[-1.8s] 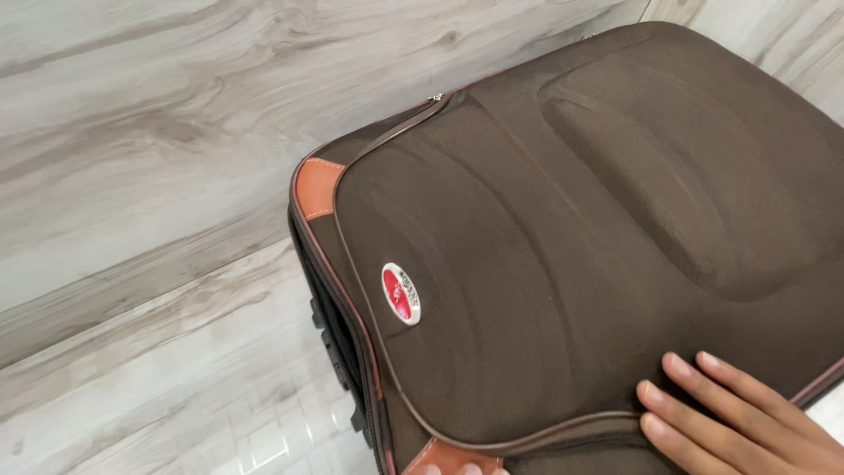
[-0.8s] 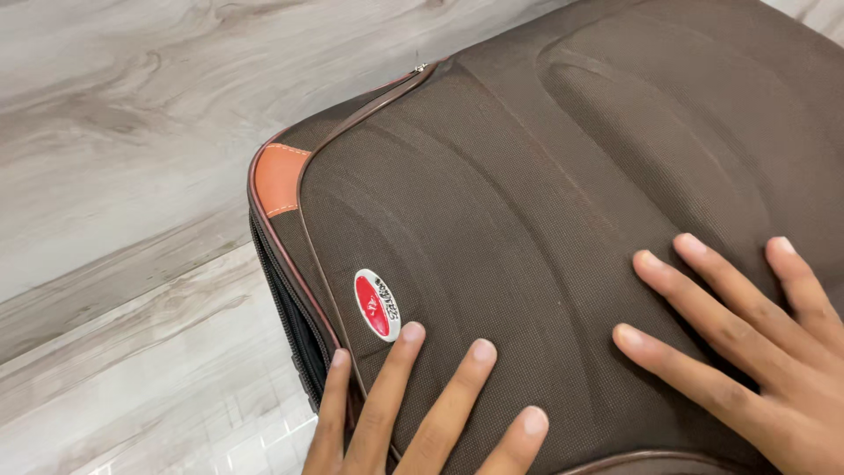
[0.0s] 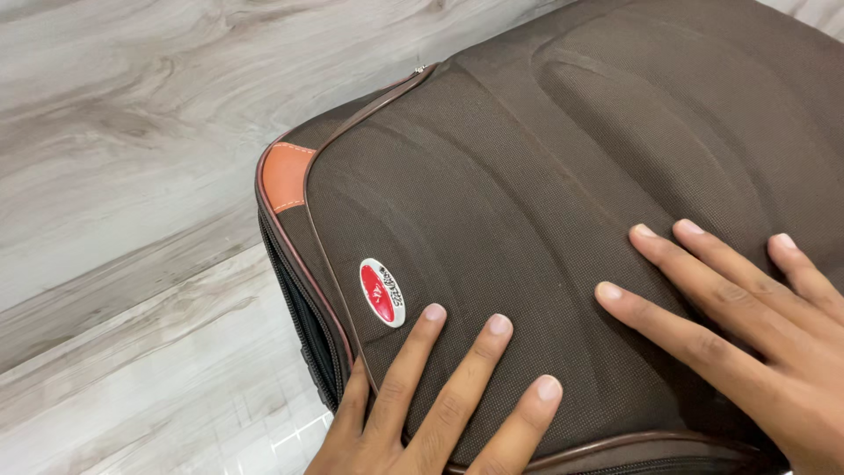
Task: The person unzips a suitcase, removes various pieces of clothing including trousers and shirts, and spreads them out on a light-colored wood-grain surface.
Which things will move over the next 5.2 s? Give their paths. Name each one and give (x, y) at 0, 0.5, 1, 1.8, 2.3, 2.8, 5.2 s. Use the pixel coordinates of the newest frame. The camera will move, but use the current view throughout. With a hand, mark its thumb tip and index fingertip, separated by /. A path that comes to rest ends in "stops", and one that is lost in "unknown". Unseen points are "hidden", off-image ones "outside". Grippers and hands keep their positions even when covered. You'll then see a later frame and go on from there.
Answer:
brown fabric suitcase: (561, 237) (576, 234) (597, 241) (565, 234) (548, 207) (551, 225) (498, 314)
left hand: (539, 467)/(549, 375) (513, 457)/(523, 360) outside/(430, 328) outside (223, 105)/(260, 127) (247, 128)/(298, 186) outside
right hand: (642, 444)/(609, 291) (717, 369)/(685, 355) (771, 369)/(790, 327) (714, 331)/(825, 320) (619, 369)/(688, 292) outside/(551, 401) unknown

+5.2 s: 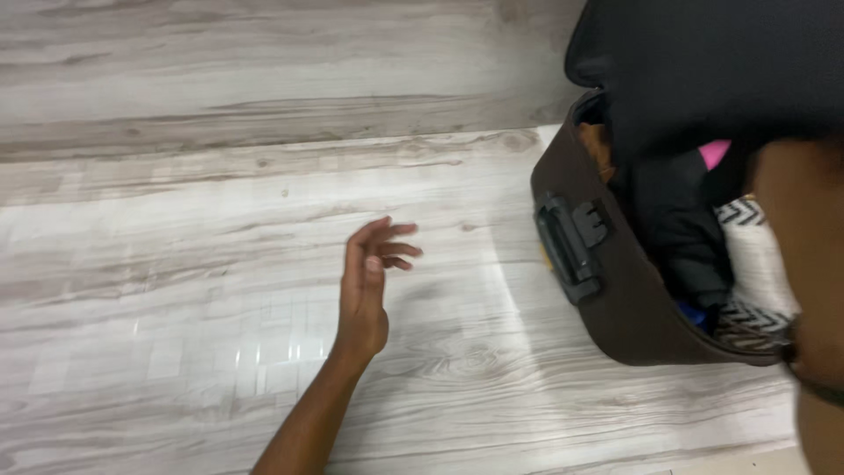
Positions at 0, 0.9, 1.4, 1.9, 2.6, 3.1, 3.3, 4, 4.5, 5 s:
black trousers: hidden (397, 290) (408, 293) (400, 275) (406, 278) (417, 275) (418, 283) (287, 321) (346, 297) (346, 297)
left hand: (372, 251)/(387, 222) (378, 314)/(361, 278) (379, 312)/(359, 279) (379, 306)/(359, 274) (368, 305)/(347, 271) (353, 304)/(342, 281) (350, 313)/(346, 285) (93, 271)/(153, 249) (282, 296)/(258, 251) (345, 294)/(325, 248)

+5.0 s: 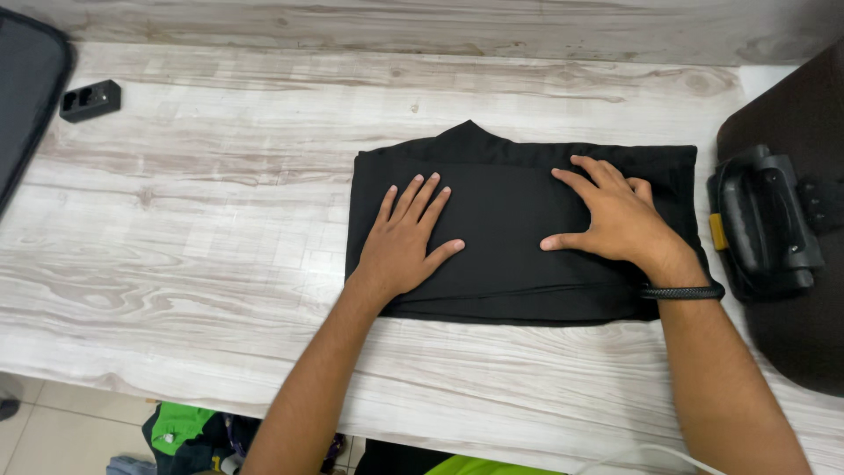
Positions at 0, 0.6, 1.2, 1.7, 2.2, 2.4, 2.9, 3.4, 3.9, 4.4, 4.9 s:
black trousers: (525, 235) (533, 224) (512, 207) (493, 231) (457, 232) (457, 232) (453, 234) (455, 230) (441, 235) (447, 225) (446, 227)
left hand: (464, 245)/(448, 191) (466, 239)/(447, 186) (446, 233)/(442, 201) (227, 203)/(225, 206) (270, 202)/(231, 177) (277, 207)/(241, 186) (348, 201)/(324, 169) (430, 234)/(428, 206) (416, 230)/(415, 214) (109, 197)/(75, 170) (291, 225)/(255, 192)
right hand: (545, 251)/(559, 176) (632, 201)/(654, 184) (463, 210)/(455, 175) (513, 191)/(509, 188) (500, 200)/(504, 196) (500, 212)/(505, 206) (599, 213)/(628, 184) (608, 206)/(629, 211) (497, 205)/(479, 218) (531, 173)/(515, 195) (508, 194)/(506, 202)

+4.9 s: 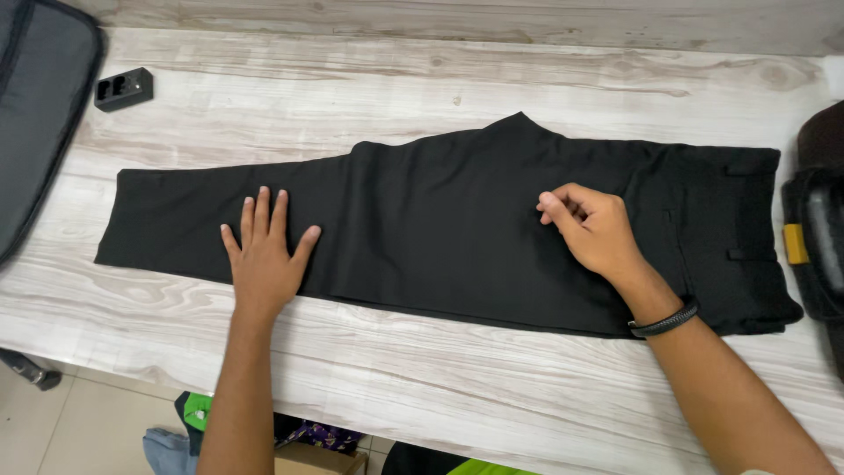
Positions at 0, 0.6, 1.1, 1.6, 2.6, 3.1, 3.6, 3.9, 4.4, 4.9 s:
black trousers: (475, 231) (480, 231) (475, 243) (480, 256) (455, 253) (469, 225) (398, 236) (387, 251) (406, 216) (399, 220)
left hand: (315, 228)/(278, 194) (388, 298)/(386, 267) (378, 298)/(375, 290) (375, 330)/(372, 304) (94, 138)/(96, 120) (370, 176)/(343, 139) (258, 185)/(255, 169) (345, 181)/(332, 145) (363, 100)/(353, 76) (497, 215)/(477, 157)
right hand: (544, 197)/(541, 204) (517, 238)/(529, 227) (513, 270)/(528, 245) (506, 334)/(500, 313) (603, 128)/(608, 125) (520, 238)/(535, 190) (532, 271)/(549, 201) (636, 273)/(649, 225) (617, 65)/outside (530, 235)/(546, 176)

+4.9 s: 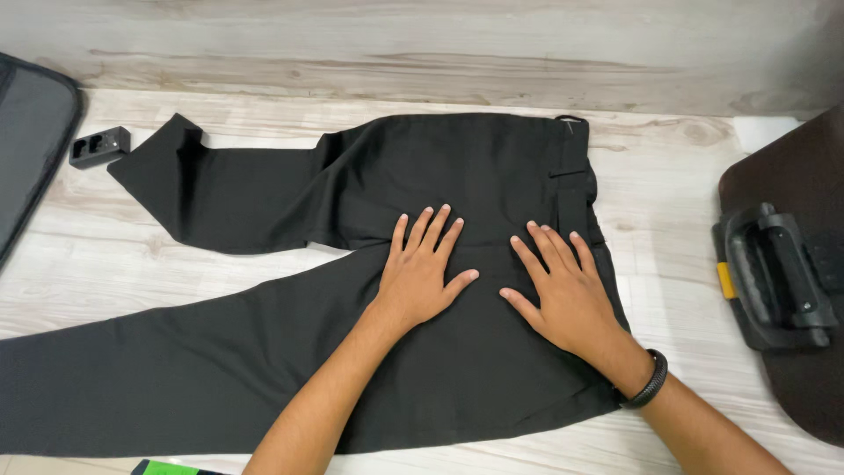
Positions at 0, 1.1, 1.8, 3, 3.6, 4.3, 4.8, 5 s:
black trousers: (382, 277) (422, 267) (418, 270) (413, 273) (415, 273) (419, 274) stops
left hand: (475, 273)/(456, 220) (516, 260)/(512, 257) (555, 225)/(554, 187) (555, 220)/(553, 187) (562, 236)/(559, 188) (565, 246)/(567, 241) (564, 247)/(562, 245) (560, 248)/(559, 247)
right hand: (506, 293)/(518, 239) (563, 236)/(581, 201) (567, 206)/(575, 193) (575, 249)/(589, 243) (577, 242)/(577, 231) (569, 272)/(582, 258) (576, 244)/(584, 240) (577, 240)/(591, 229)

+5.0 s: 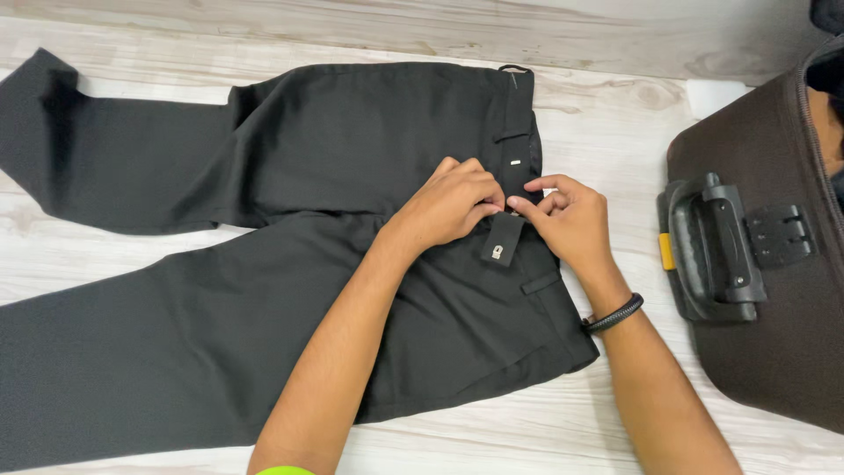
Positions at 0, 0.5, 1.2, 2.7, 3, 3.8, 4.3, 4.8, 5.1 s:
black trousers: (346, 245) (349, 244) (344, 240) (343, 250) (350, 248) (350, 254) (344, 250) (354, 255) (371, 250)
left hand: (496, 210)/(495, 209) (482, 220)/(483, 217) (462, 222)/(452, 224) (443, 244)/(450, 206) (454, 252)/(443, 191) (447, 264)/(461, 211) (452, 260)/(442, 213) (477, 291)/(477, 262) (505, 330)/(511, 294)
right hand: (515, 202)/(530, 190) (501, 217)/(542, 225) (507, 206)/(535, 219) (478, 302)/(458, 301) (477, 286)/(481, 259) (474, 292)/(489, 233) (478, 290)/(509, 212) (481, 282)/(471, 243) (513, 273)/(505, 250)

